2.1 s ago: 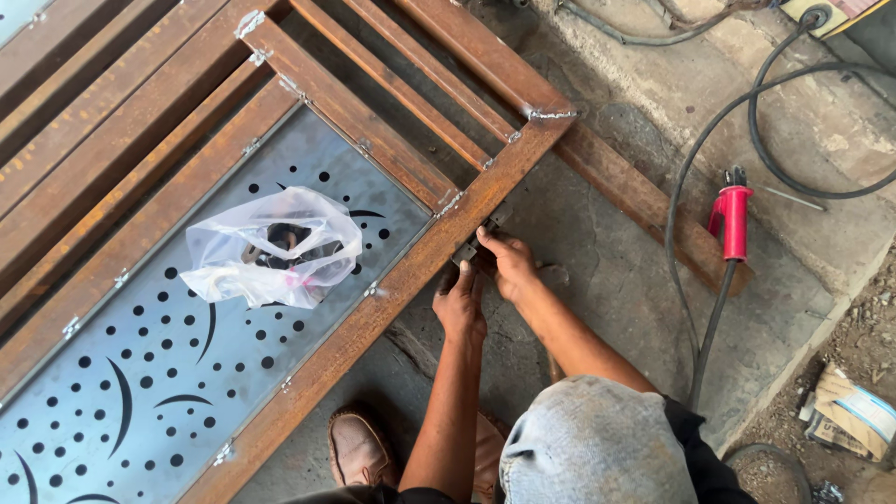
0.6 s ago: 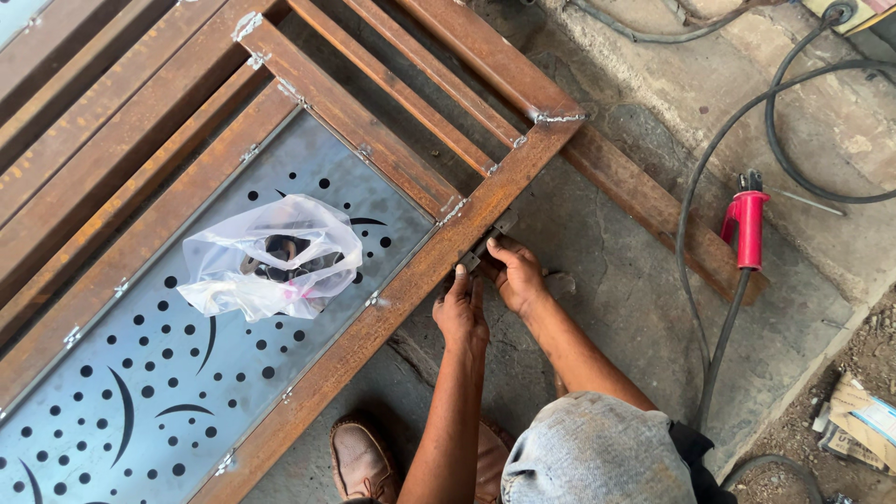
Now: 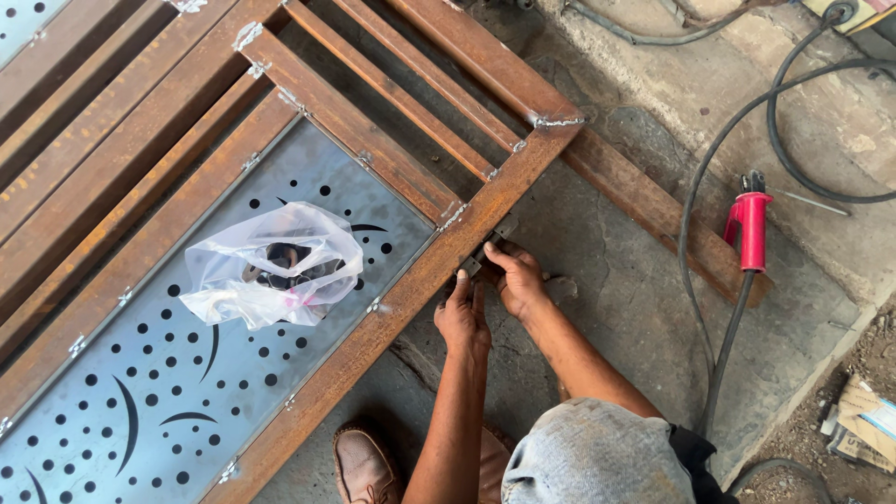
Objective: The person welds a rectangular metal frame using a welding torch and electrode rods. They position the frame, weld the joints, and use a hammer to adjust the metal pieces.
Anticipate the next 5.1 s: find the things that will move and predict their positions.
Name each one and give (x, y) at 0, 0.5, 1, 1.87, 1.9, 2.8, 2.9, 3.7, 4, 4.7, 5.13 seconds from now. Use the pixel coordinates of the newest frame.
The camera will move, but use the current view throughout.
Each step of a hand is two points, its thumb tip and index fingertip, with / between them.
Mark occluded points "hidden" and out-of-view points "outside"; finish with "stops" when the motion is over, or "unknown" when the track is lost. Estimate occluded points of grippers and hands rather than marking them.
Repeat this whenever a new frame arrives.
left hand: (459, 274)/(460, 278) (459, 272)/(460, 276) (457, 272)/(459, 274) (459, 267)/(461, 265) (461, 268)/(461, 264) (452, 276)/(453, 273) (453, 278)/(454, 274) (454, 277)/(455, 279) (455, 276)/(454, 277) (457, 275)/(452, 273) (459, 277)/(445, 293)
right hand: (486, 239)/(482, 234) (486, 236)/(479, 232) (491, 239)/(478, 243) (477, 249)/(473, 257) (478, 252)/(473, 257) (480, 252)/(473, 247) (481, 253)/(474, 245) (483, 247)/(477, 246) (485, 245)/(479, 242) stops

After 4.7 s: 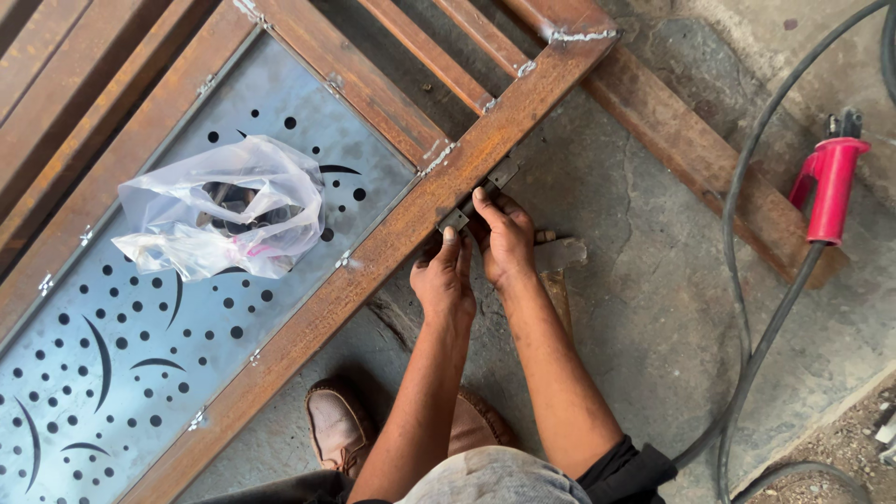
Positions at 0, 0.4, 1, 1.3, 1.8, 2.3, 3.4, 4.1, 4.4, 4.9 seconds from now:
red welding electrode holder with rod: (832, 186) (832, 186) (832, 186) (832, 186) (832, 186) (832, 186) (832, 186) (832, 186) (832, 186) (866, 163)
left hand: (448, 230)/(445, 227) (451, 231)/(436, 249) (455, 231)/(439, 250) (454, 230)/(439, 251) (455, 229)/(442, 251) (454, 226)/(441, 248) (452, 224)/(446, 225) stops
right hand: (483, 192)/(477, 190) (483, 189)/(478, 187) (480, 191)/(477, 191) (480, 193)/(478, 191) (485, 189)/(480, 186) (476, 185)/(473, 184) (483, 191)/(479, 190) (484, 191)/(482, 195) (591, 186)/(603, 186) (842, 169)/(882, 157)

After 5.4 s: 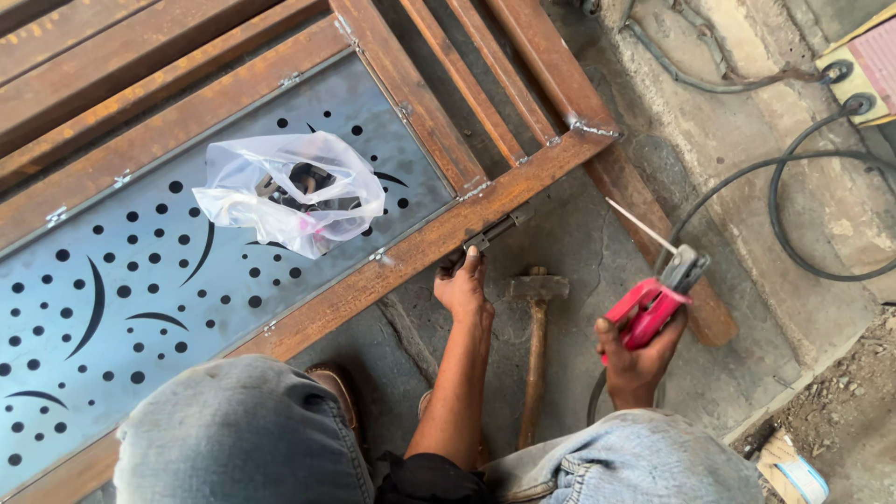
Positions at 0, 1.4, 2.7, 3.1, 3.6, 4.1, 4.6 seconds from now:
red welding electrode holder with rod: (652, 311) (558, 316) (540, 352) (536, 350) (535, 349) (549, 347) (665, 296)
right hand: (599, 320)/(663, 289) (529, 325)/(570, 280) (515, 362)/(551, 314) (513, 361)/(547, 313) (511, 362)/(546, 313) (522, 356)/(565, 310) (651, 312)/(690, 272)

